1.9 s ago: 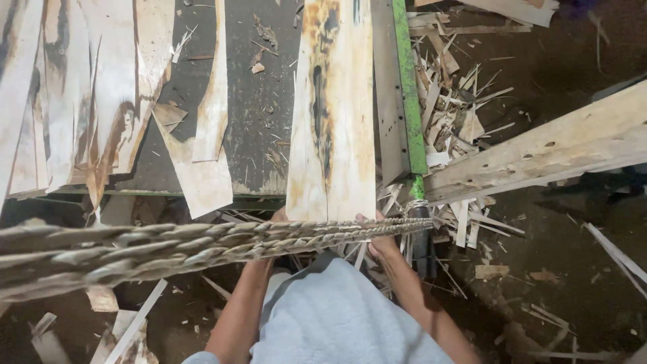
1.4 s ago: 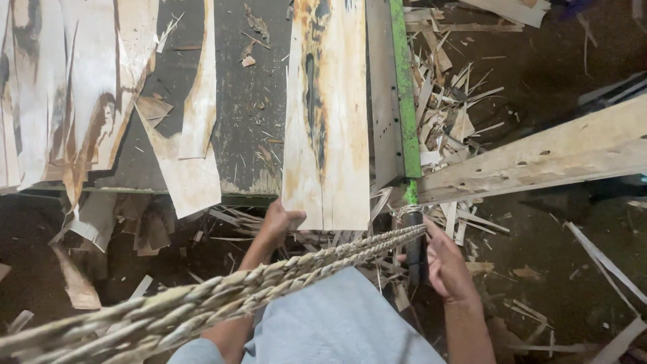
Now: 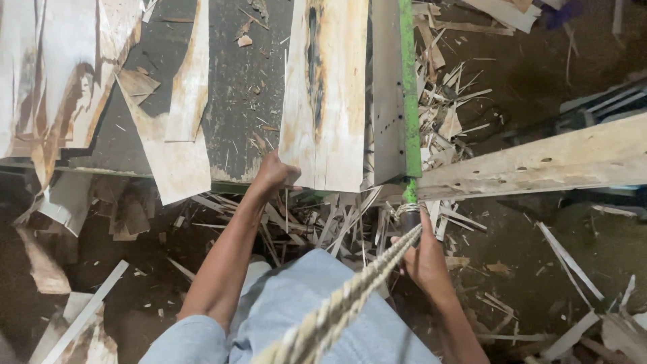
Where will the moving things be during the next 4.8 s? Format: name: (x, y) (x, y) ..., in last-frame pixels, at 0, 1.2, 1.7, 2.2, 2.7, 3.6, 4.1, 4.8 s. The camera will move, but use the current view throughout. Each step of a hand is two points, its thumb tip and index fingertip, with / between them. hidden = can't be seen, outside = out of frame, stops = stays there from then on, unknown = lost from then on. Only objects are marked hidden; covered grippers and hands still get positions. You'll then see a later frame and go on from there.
pale veneer sheet with dark streaks: (323, 91) (317, 84) (325, 70) (336, 45) (345, 86) (343, 105) (345, 108) (353, 135)
green cutter lever with black handle: (409, 101) (399, 101) (410, 87) (407, 87) (411, 89) (414, 95) (412, 91) (425, 91)
left hand: (298, 169)/(297, 151) (282, 196)/(252, 169) (345, 202)/(327, 164) (320, 159)/(318, 142) (297, 191)/(290, 160) (305, 200)/(296, 173) (309, 209)/(297, 183) (320, 248)/(312, 230)
right hand: (394, 241)/(420, 206) (382, 243)/(399, 223) (391, 243)/(406, 222) (388, 246)/(404, 223) (389, 243)/(403, 227) (393, 246)/(405, 230) (391, 247)/(403, 231) (407, 247)/(416, 228)

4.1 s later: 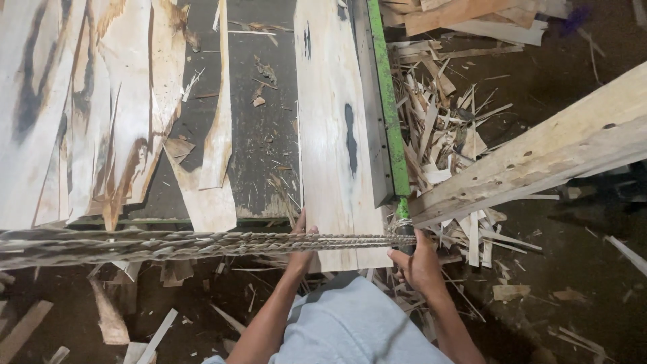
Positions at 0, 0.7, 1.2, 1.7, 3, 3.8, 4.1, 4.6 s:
pale veneer sheet with dark streaks: (336, 136) (350, 159) (349, 165) (326, 170) (197, 208) (88, 148) (233, 97) (291, 125)
left hand: (317, 227)/(304, 207) (334, 266)/(327, 250) (334, 277)/(332, 280) (279, 249)/(274, 228) (199, 238)/(202, 246) (12, 130)/(10, 137) (173, 38)/(157, 11) (288, 206)/(269, 194)
right hand: (389, 251)/(401, 235) (397, 245)/(407, 228) (389, 251)/(399, 232) (386, 250)/(395, 228) (322, 234)/(334, 205) (256, 252)/(264, 233) (316, 194)/(316, 206) (335, 227)/(361, 208)

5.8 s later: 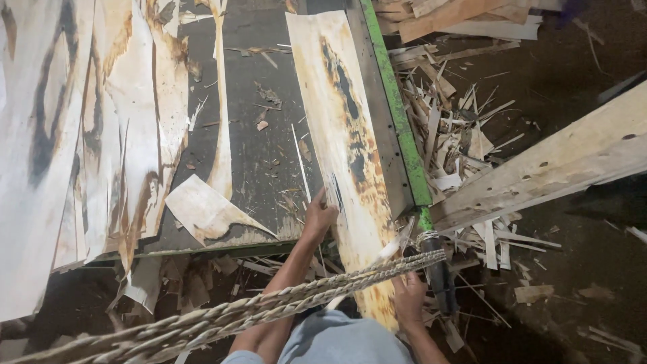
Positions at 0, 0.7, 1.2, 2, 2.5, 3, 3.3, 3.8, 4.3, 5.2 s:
pale veneer sheet with dark streaks: (346, 162) (355, 162) (353, 160) (351, 161) (358, 158) (354, 161) (355, 162) (355, 159) (350, 153) (329, 171)
green cutter lever with black handle: (398, 116) (398, 116) (395, 121) (381, 125) (387, 124) (393, 124) (397, 123) (389, 125) (386, 124) (431, 164)
left hand: (335, 207)/(327, 186) (342, 199)/(328, 173) (342, 189)/(328, 164) (341, 175)/(329, 153) (348, 171)/(334, 149) (349, 172)/(335, 149) (350, 169)/(335, 146) (347, 166)/(336, 143) (345, 163)/(332, 149) (330, 172)/(331, 166)
right hand: (393, 274)/(395, 263) (448, 276)/(438, 279) (410, 278)/(418, 249) (399, 276)/(410, 246) (400, 273)/(414, 244) (404, 272)/(423, 247) (406, 272)/(422, 244) (408, 279)/(417, 250) (398, 277)/(411, 251) (359, 313)/(364, 274)

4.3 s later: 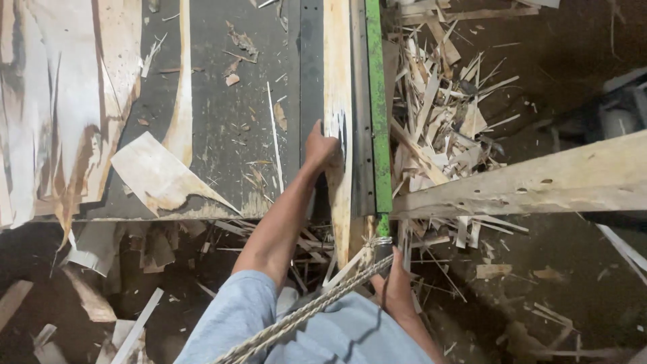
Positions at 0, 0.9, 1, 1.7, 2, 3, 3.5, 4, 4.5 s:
pale veneer sheet with dark streaks: (339, 126) (312, 148) (306, 158) (307, 139) (307, 142) (182, 164) (240, 147) (242, 149) (219, 141)
green cutter lever with black handle: (379, 121) (425, 208) (425, 208) (425, 208) (425, 208) (348, 161) (350, 159) (354, 166) (344, 144)
left hand: (332, 137)/(319, 118) (313, 150)/(315, 143) (303, 143)/(304, 136) (308, 146)/(310, 141) (292, 127)/(297, 124) (190, 158)/(196, 158) (264, 149)/(268, 148) (275, 154)/(275, 151) (282, 145)/(281, 144)
right hand: (372, 270)/(389, 245) (329, 298)/(339, 259) (326, 303)/(328, 287) (333, 280)/(331, 285) (367, 287)/(365, 271) (390, 313)/(396, 257) (359, 280)/(379, 253) (374, 296)/(395, 259) (346, 265)/(359, 254)

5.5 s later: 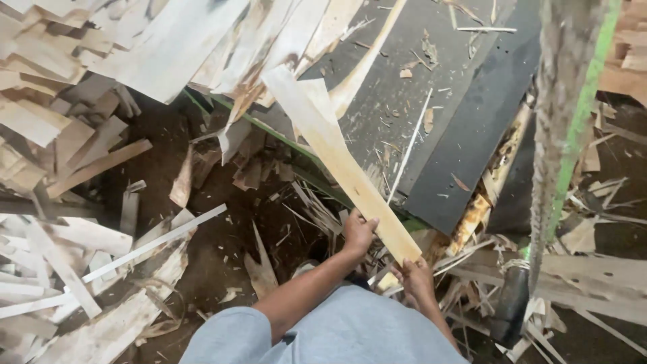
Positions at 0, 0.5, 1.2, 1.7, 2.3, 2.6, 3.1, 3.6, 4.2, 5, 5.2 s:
veneer strip with black knot and ragged end: (500, 162) (500, 162) (500, 162) (560, 214) (550, 182) (646, 169) outside (577, 94) (521, 101) (490, 68) (428, 96)
left hand: (378, 217)/(376, 209) (280, 171)/(278, 167) (350, 237)/(350, 234) (324, 254)/(327, 261) (337, 246)/(334, 244) (349, 247)/(347, 244) (441, 202)/(439, 194) (450, 166)/(457, 181) (432, 168)/(432, 149) (389, 147)/(399, 147) (382, 161)/(387, 166)
right hand: (407, 255)/(407, 249) (340, 227)/(343, 210) (430, 283)/(433, 276) (460, 255)/(465, 247) (461, 251)/(467, 246) (503, 258)/(506, 257) (645, 188)/outside (535, 202)/(526, 175) (518, 255)/(534, 246) (481, 193)/(471, 179) (496, 211)/(499, 197)

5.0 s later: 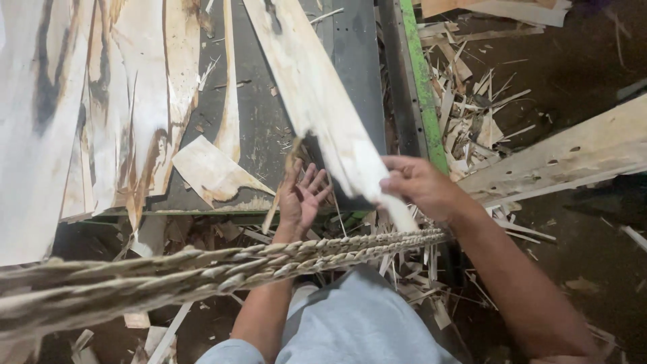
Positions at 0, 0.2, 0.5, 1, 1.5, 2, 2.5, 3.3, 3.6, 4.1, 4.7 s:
green cutter lever with black handle: (425, 101) (425, 101) (425, 101) (425, 101) (425, 101) (435, 119) (436, 129) (410, 132) (421, 128) (422, 110) (422, 110)
veneer strip with black knot and ragged end: (313, 91) (294, 114) (305, 111) (305, 101) (319, 120) (233, 121) (250, 148) (248, 139) (239, 146) (277, 179) (280, 176)
left hand: (293, 168)/(303, 160) (296, 180)/(304, 181) (284, 160)/(273, 156) (299, 139)/(286, 138) (321, 118)/(320, 116) (259, 136)/(264, 145) (322, 150)/(316, 150) (329, 151)/(323, 152) (322, 156)/(317, 155) (317, 223)/(320, 218) (296, 213)/(294, 206)
right hand: (382, 182)/(371, 168) (403, 189)/(400, 171) (501, 216)/(498, 209) (359, 251)/(355, 240) (392, 267)/(390, 262) (455, 222)/(442, 227) (421, 251)/(433, 238) (396, 249)/(404, 244) (416, 256)/(421, 239) (385, 251)/(391, 237) (371, 274)/(367, 259)

